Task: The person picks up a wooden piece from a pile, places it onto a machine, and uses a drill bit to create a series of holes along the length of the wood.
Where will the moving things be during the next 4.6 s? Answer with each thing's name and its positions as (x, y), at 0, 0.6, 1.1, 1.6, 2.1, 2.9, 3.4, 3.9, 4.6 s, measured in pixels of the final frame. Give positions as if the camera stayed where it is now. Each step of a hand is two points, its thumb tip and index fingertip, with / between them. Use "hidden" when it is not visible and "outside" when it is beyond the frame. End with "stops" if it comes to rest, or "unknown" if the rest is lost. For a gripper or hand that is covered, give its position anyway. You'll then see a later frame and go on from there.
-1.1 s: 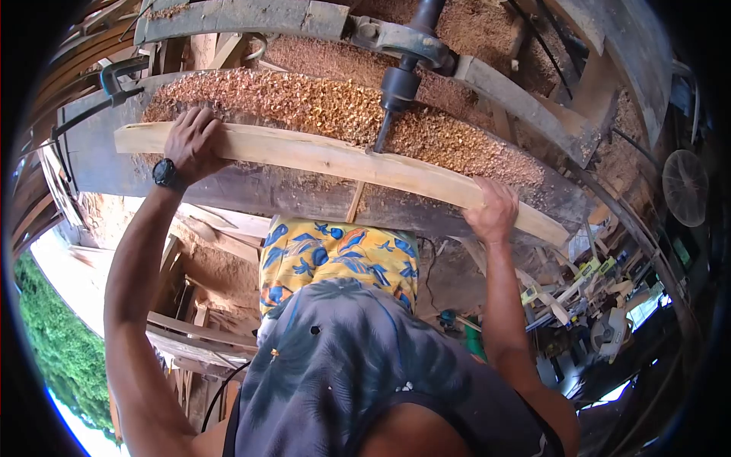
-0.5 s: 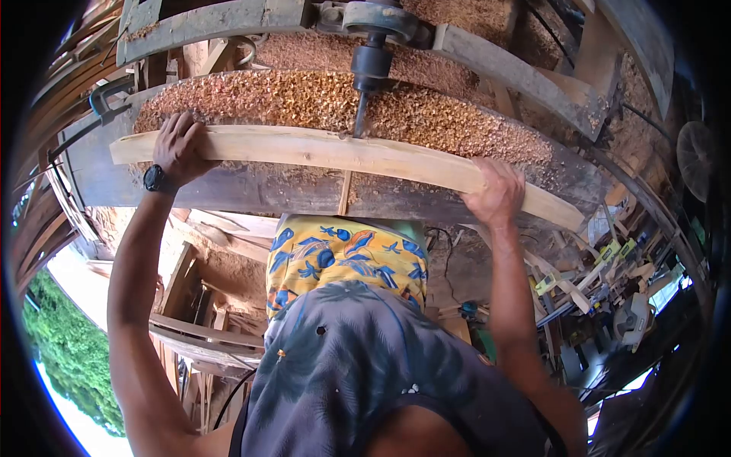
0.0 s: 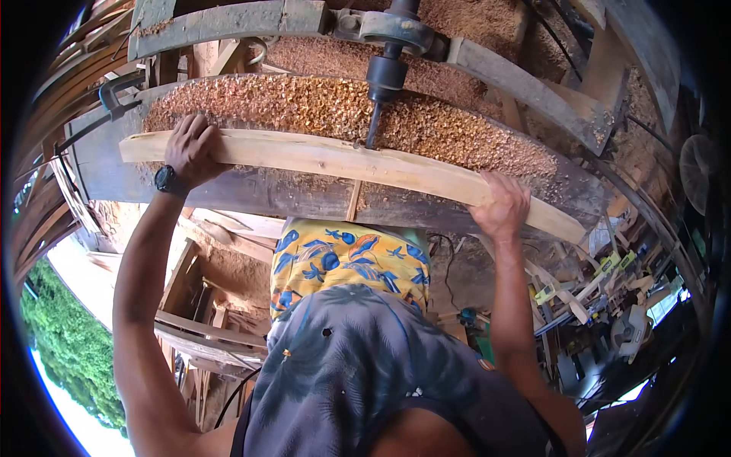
long pale wooden plank: (354, 161) (356, 163) (353, 171) (353, 168) (352, 170) (355, 170) (355, 165) (355, 164) (374, 160)
left hand: (224, 154)/(216, 132) (228, 156)/(219, 134) (228, 159)/(218, 137) (229, 161)/(222, 132) (232, 160)/(225, 135) (237, 160)/(228, 135) stops
right hand: (473, 200)/(481, 173) (475, 191)/(486, 167) (469, 207)/(480, 181) (474, 206)/(483, 179) (474, 205)/(484, 179) (475, 204)/(487, 179) (484, 199)/(492, 175) (487, 200)/(493, 175) (513, 195)/(520, 167)

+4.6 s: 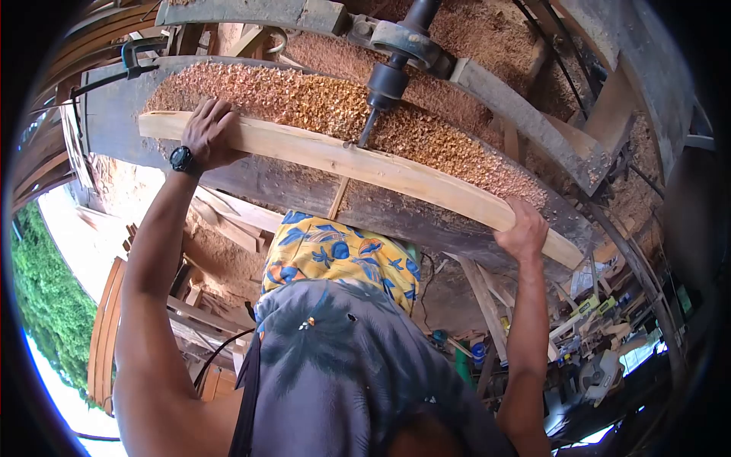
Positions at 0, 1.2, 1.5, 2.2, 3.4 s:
long pale wooden plank: (364, 165) (346, 162) (340, 159) (354, 165) (365, 164)
left hand: (238, 142)/(236, 113) (214, 132)/(209, 108) (218, 128)/(216, 98) (226, 131)/(228, 103) (245, 140)/(245, 102)
right hand: (497, 222)/(508, 196) (473, 217)/(486, 196) (469, 225)/(482, 202) (481, 227)/(494, 205) (493, 228)/(504, 208)

